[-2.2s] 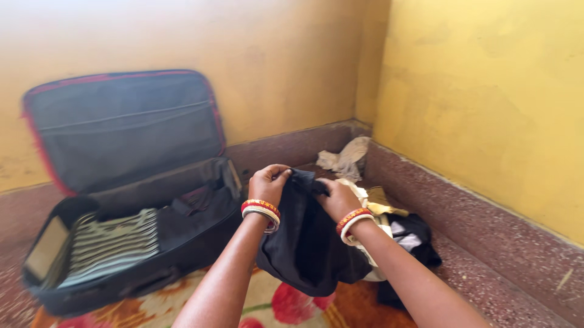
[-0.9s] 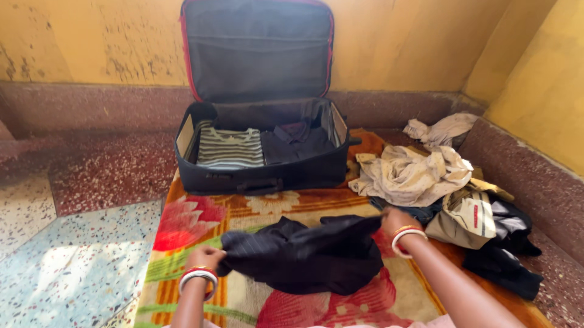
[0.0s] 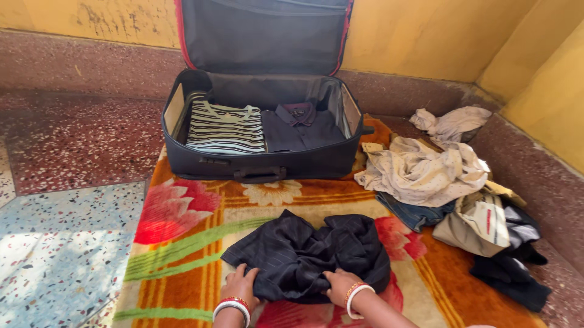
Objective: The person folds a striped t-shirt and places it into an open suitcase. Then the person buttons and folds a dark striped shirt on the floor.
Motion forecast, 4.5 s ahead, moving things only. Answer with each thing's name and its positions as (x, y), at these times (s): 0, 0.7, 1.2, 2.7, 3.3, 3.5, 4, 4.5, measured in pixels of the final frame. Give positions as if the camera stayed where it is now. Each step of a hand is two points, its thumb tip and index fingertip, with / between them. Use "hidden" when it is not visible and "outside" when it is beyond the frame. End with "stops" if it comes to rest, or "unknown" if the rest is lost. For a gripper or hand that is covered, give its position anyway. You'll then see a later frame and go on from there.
dark pinstriped shirt: (306, 255) (316, 225) (312, 230) (299, 251) (284, 243) (281, 246) (269, 252) (277, 251)
left hand: (259, 303)/(256, 270) (248, 197)/(250, 195) (306, 147)/(317, 153) (253, 206)/(265, 202) (227, 250)/(228, 249) (225, 249)/(227, 246) (220, 249)/(194, 245) (266, 270)/(261, 262)
right hand: (325, 292)/(325, 277) (376, 186)/(374, 171) (337, 237)/(336, 206) (301, 202)/(295, 193) (259, 277)/(271, 261) (258, 283)/(265, 264) (283, 235)/(282, 233) (291, 256)/(294, 254)

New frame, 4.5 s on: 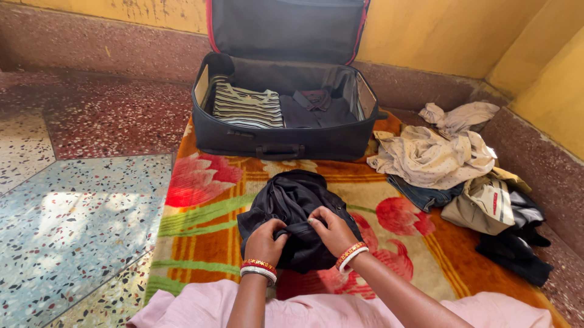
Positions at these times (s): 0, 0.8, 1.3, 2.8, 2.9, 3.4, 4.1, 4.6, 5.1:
dark pinstriped shirt: (297, 217) (302, 223) (301, 222) (361, 211) (352, 213) (317, 228) (317, 234) (326, 232) (325, 233)
left hand: (286, 233)/(282, 226) (297, 247)/(292, 240) (301, 241)/(295, 237) (316, 196)/(324, 181) (313, 211)/(320, 197) (339, 220)/(340, 219) (348, 261)/(344, 245) (348, 255)/(344, 251) (349, 257)/(347, 254)
right hand: (310, 222)/(312, 220) (302, 242)/(303, 240) (306, 236)/(304, 237) (440, 194)/(438, 182) (433, 211)/(431, 197) (345, 248)/(347, 239) (344, 257)/(341, 254) (351, 258)/(352, 252) (350, 256)/(349, 254)

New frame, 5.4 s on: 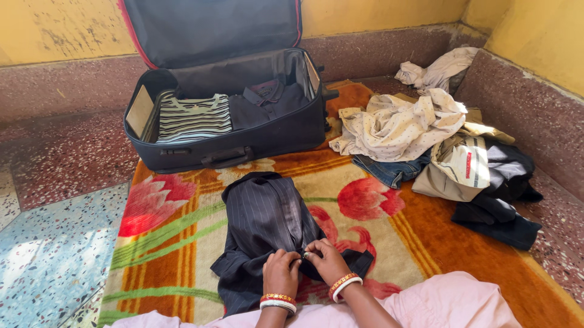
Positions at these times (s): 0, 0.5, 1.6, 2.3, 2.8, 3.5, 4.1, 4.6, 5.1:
left hand: (300, 261)/(299, 258) (262, 244)/(259, 241) (290, 262)/(279, 244) (285, 263)/(286, 256) (288, 266)/(283, 258) (276, 248)/(272, 243) (265, 236)/(262, 223) (284, 253)/(278, 240) (287, 260)/(286, 245)
right hand: (307, 255)/(308, 254) (342, 229)/(346, 227) (296, 254)/(295, 249) (297, 255)/(297, 251) (290, 260)/(294, 256) (323, 228)/(325, 228) (308, 226)/(310, 223) (294, 244)/(294, 237) (306, 257)/(302, 254)

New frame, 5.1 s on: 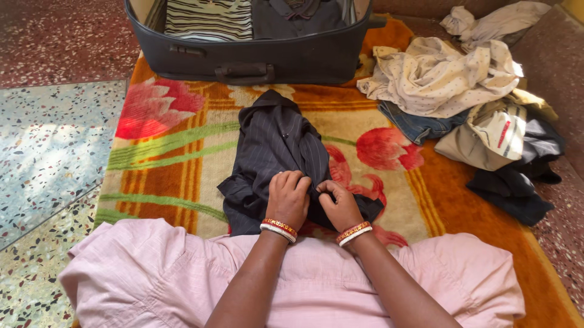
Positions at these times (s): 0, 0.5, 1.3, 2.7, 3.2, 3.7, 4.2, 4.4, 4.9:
dark pinstriped shirt: (283, 164) (285, 165) (283, 166) (287, 166) (287, 167) (291, 169) (301, 177) (314, 177) (314, 168)
left hand: (306, 194)/(309, 179) (310, 196)/(310, 191) (308, 196)/(307, 192) (278, 186)/(269, 172) (305, 191)/(296, 173) (308, 173)/(306, 165) (318, 154)/(318, 152) (284, 124)/(283, 124) (247, 79)/(252, 76)
right hand: (322, 195)/(318, 191) (317, 195)/(322, 190) (318, 197)/(317, 194) (340, 187)/(345, 183) (314, 171)/(319, 166) (318, 171)/(320, 168) (343, 153)/(343, 151) (372, 138)/(368, 138) (384, 123)/(383, 112)

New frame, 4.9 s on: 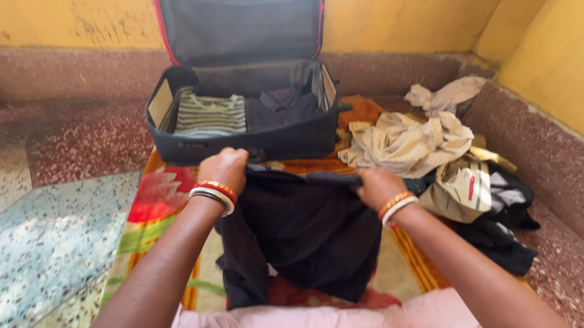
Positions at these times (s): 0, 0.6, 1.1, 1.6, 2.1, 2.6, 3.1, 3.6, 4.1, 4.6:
dark pinstriped shirt: (299, 232) (300, 210) (287, 238) (287, 234) stops
left hand: (237, 164)/(241, 161) (205, 210)/(208, 205) (292, 243)/(295, 240) (301, 251)/(298, 239) (304, 247)/(299, 239) (302, 248)/(300, 242) (268, 234)/(263, 232) (292, 242)/(285, 228) (300, 243)/(293, 231) (298, 248)/(296, 242)
right hand: (356, 187)/(354, 177) (384, 203)/(373, 192) (307, 246)/(308, 239) (311, 246)/(312, 245) (311, 247)/(309, 245) (309, 243)/(309, 242) (331, 230)/(333, 229) (299, 233)/(304, 223) (305, 235)/(305, 234) (306, 241)/(306, 241)

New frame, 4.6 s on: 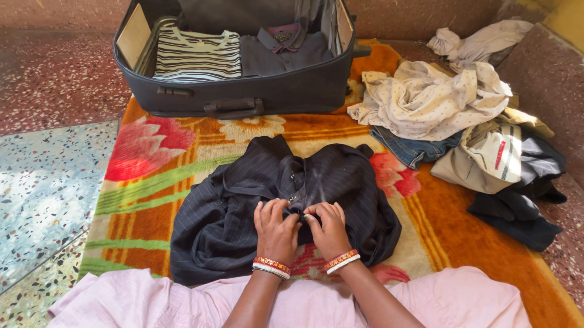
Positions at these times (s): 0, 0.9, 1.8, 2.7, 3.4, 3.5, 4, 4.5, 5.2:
left hand: (299, 224)/(297, 217) (299, 225)/(288, 209) (295, 220)/(288, 212) (295, 224)/(293, 220) (301, 224)/(304, 221) (280, 214)/(281, 209) (233, 205)/(226, 197) (271, 209)/(268, 195) (277, 212)/(274, 207)
right hand: (308, 216)/(308, 215) (317, 211)/(320, 202) (305, 217)/(303, 215) (306, 220)/(305, 219) (317, 208)/(317, 206) (338, 198)/(337, 196) (385, 196)/(394, 187) (334, 166)/(320, 155) (360, 171)/(355, 164)

